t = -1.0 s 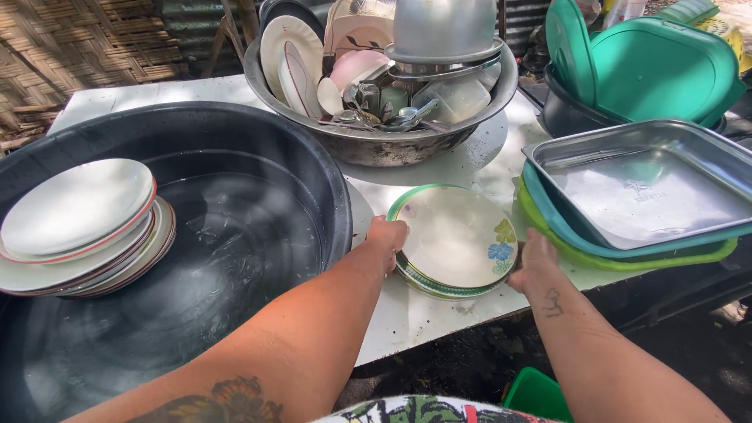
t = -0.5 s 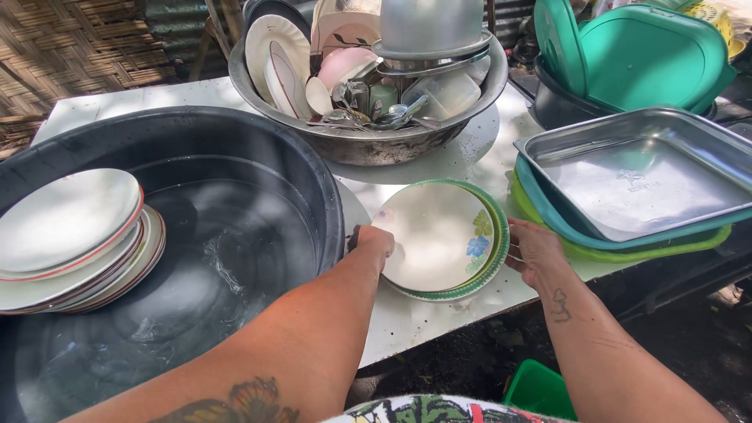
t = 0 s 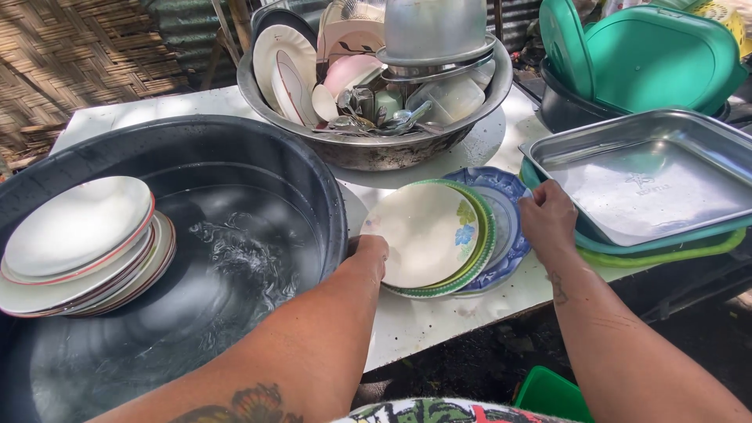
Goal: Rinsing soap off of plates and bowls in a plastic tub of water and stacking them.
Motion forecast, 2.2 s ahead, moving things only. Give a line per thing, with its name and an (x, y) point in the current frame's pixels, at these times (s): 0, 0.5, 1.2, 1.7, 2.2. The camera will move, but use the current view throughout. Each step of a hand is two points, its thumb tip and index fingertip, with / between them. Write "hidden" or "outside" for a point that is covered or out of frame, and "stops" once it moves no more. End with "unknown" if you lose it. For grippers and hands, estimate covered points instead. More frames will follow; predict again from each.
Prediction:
stack of cream floral and green plates: (425, 236) (418, 195) (426, 219) (447, 239) (458, 246)
blue and white patterned plate: (484, 227) (482, 219) (468, 242) (444, 244) (444, 244)
left hand: (376, 238)/(363, 231) (352, 248)/(345, 243) (387, 228)/(384, 225) (393, 232)/(391, 237) (409, 240)/(403, 245)
right hand: (521, 204)/(531, 209) (537, 188)/(543, 194) (498, 209)/(510, 203) (531, 208)/(502, 223) (514, 210)/(510, 221)

